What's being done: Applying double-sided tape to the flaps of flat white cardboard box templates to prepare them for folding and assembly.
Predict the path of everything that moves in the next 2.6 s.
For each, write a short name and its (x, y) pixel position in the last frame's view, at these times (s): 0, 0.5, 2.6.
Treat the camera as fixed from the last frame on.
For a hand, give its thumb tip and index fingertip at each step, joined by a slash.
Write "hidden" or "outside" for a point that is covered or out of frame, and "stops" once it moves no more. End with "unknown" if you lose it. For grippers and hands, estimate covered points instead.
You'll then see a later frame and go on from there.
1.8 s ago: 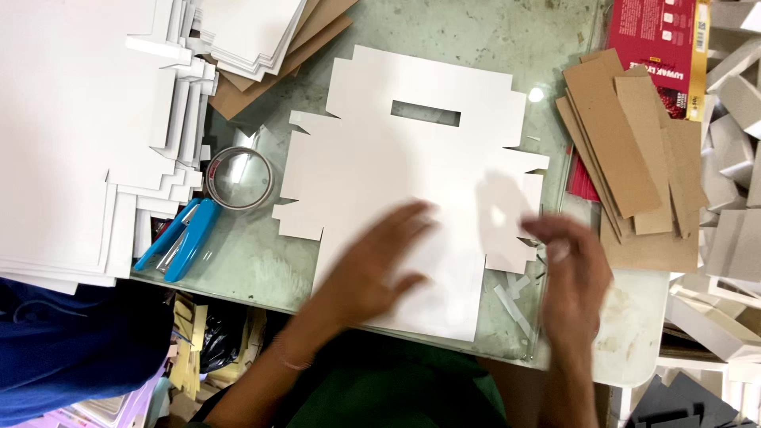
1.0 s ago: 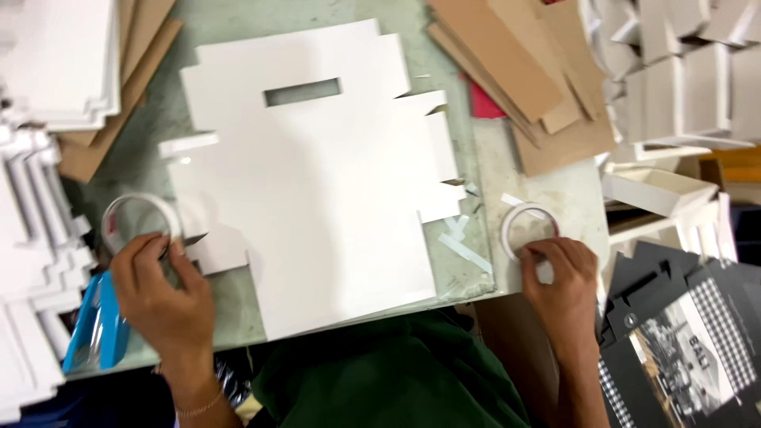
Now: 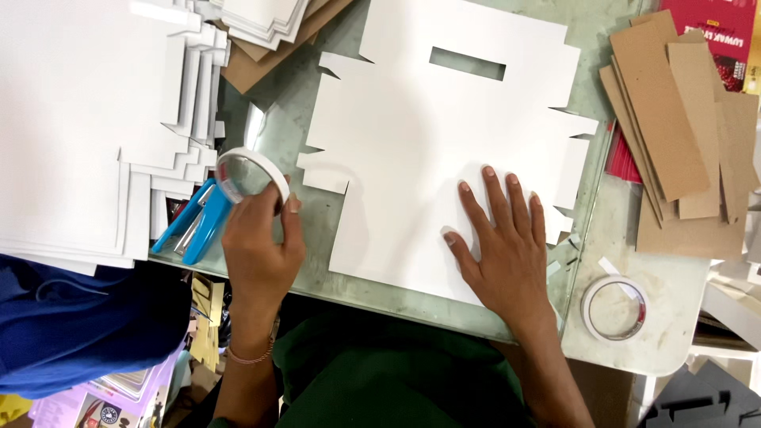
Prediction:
white box template with rectangular slot: (442, 145) (465, 145) (456, 116)
thin roll of white double-sided tape: (252, 181) (270, 193) hidden
left hand: (288, 200)/(289, 181) (309, 211)/(291, 181) (269, 190)/(266, 177)

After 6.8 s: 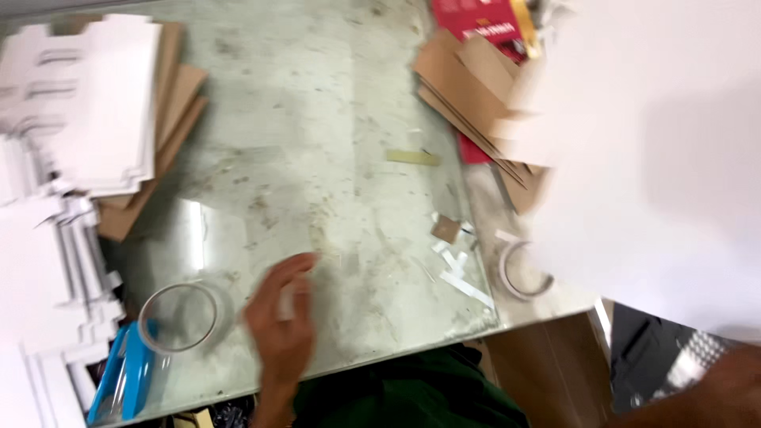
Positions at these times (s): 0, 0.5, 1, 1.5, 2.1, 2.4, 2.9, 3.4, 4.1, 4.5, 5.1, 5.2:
plain white box template: (654, 166) (346, 145) (317, 181) (319, 184) (316, 191) stops
thin roll of white double-sided tape: (177, 317) (177, 317) (177, 317) (184, 310) (289, 328) (305, 343) (349, 331) (355, 312) stops
left hand: (293, 277)/(305, 274) (284, 282)/(274, 256) (246, 313)/(236, 306) (203, 335)/(204, 326) (266, 343)/(277, 300) (345, 350)/(330, 342) (393, 325)/(395, 318) (387, 312)/(397, 304) (386, 306)/(394, 304) stops
right hand: outside (459, 254)/(450, 260) (396, 279)/(423, 302) (363, 299)/(369, 292) (327, 338)/(325, 328) (382, 346)/(381, 332) (420, 305)/(420, 298) (438, 289)/(419, 286) (419, 286)/(418, 285) (420, 285)/(417, 284) (416, 290)/(412, 277) (415, 292)/(410, 274)

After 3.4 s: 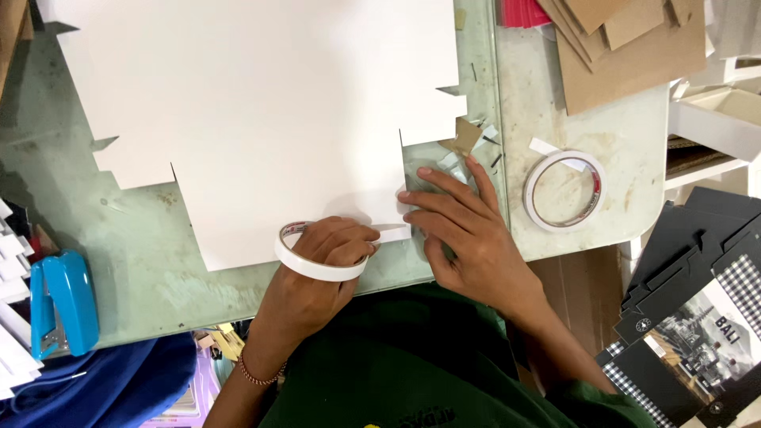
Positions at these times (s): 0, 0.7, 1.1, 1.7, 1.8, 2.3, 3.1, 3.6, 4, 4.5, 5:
thin roll of white double-sided tape: (321, 251) (324, 249) (326, 252) (327, 250) (327, 250) (207, 293) (131, 297) stops
left hand: (362, 255)/(374, 248) (360, 247)/(370, 247) (357, 245)/(369, 246) (358, 246)/(366, 251) (362, 246)/(368, 249) (242, 314)/(209, 258) (182, 274)/(114, 258) (185, 269)/(127, 260) (185, 269)/(131, 259) (185, 268)/(127, 262) (182, 266)/(165, 267)
right hand: (433, 224)/(407, 221) (407, 219)/(406, 219) (408, 219)/(405, 219) (402, 226)/(397, 210) (402, 227)/(395, 206) (390, 228)/(384, 210) (392, 227)/(376, 218) (393, 230)/(377, 220) (393, 229)/(376, 218) (385, 230)/(366, 221) (209, 352)/(207, 255)

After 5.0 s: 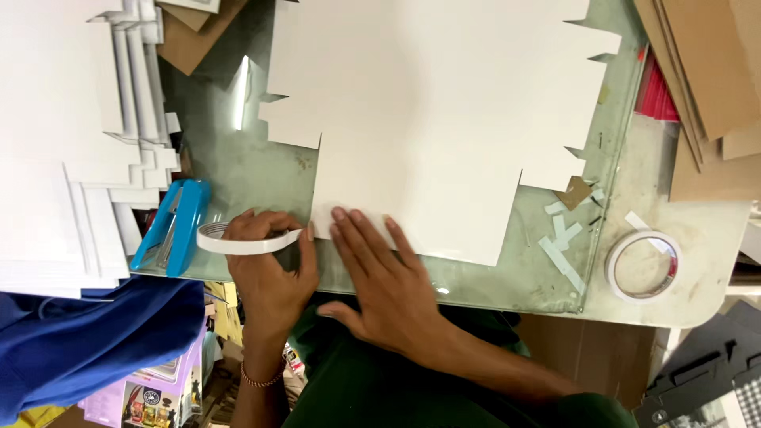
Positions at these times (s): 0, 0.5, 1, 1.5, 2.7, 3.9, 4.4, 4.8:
plain white box template: (434, 77) (434, 77) (426, 76) (442, 89) (435, 141) (492, 137) stops
thin roll of white double-sided tape: (244, 239) (241, 239) (233, 239) (259, 269) (203, 307) (366, 258) (379, 250) (378, 248)
left hand: (307, 227)/(294, 224) (309, 227)/(288, 223) (290, 230)/(277, 229) (308, 250)/(303, 254) (263, 275)/(236, 270) (409, 264)/(408, 260) (422, 259)/(426, 253) (419, 259)/(424, 251)
right hand: (315, 313)/(337, 225) (437, 310)/(466, 245) (299, 303)/(306, 229) (328, 302)/(334, 245) (369, 304)/(357, 264) (472, 244)/(465, 225) (465, 253)/(455, 247) (468, 256)/(450, 254)

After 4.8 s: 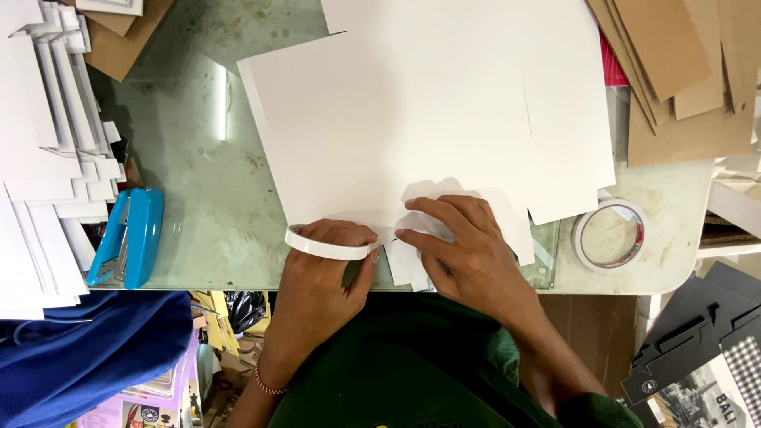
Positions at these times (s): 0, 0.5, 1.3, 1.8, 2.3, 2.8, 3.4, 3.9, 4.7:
thin roll of white double-sided tape: (328, 241) (328, 241) (242, 274) (240, 273) (248, 276) (250, 271) (236, 290) (238, 281) (169, 365)
left hand: (372, 248)/(374, 240) (372, 249)/(374, 240) (307, 259)/(270, 245) (309, 254)/(269, 241) (305, 250)/(286, 247) (308, 250)/(290, 245) (296, 270)/(275, 251) (288, 262)/(283, 258) (229, 326)/(231, 323)
right hand: (421, 240)/(403, 241) (415, 242)/(396, 242) (409, 237)/(396, 237) (414, 237)/(395, 240) (352, 281)/(340, 235) (405, 256)/(403, 215) (323, 288)/(309, 244) (316, 281)/(308, 245) (343, 281)/(311, 246)

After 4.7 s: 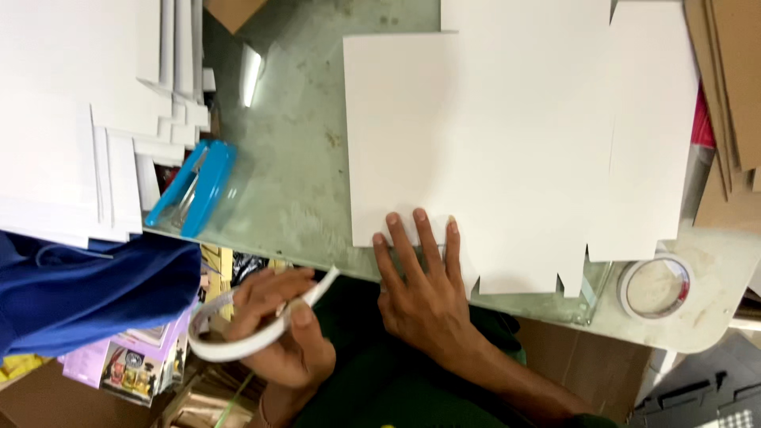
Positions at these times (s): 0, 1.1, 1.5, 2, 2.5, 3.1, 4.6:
plain white box template: (523, 137) (436, 171) (424, 146) (436, 140) (434, 133) stops
thin roll of white double-sided tape: (238, 326) (262, 297) (390, 267) (463, 241) (489, 248) (483, 248) (490, 253)
left hand: (300, 300)/(297, 298) (335, 280)/(310, 271) (445, 277)/(441, 264) (507, 261)/(505, 248) (529, 277)/(528, 264) (525, 273)/(522, 261) (529, 269)/(536, 265)
right hand: (395, 279)/(375, 238) (530, 181)/(503, 142) (522, 141)/(505, 109) (559, 250)/(546, 192) (559, 254)/(540, 199) (559, 262)/(540, 199) (537, 277)/(537, 194)

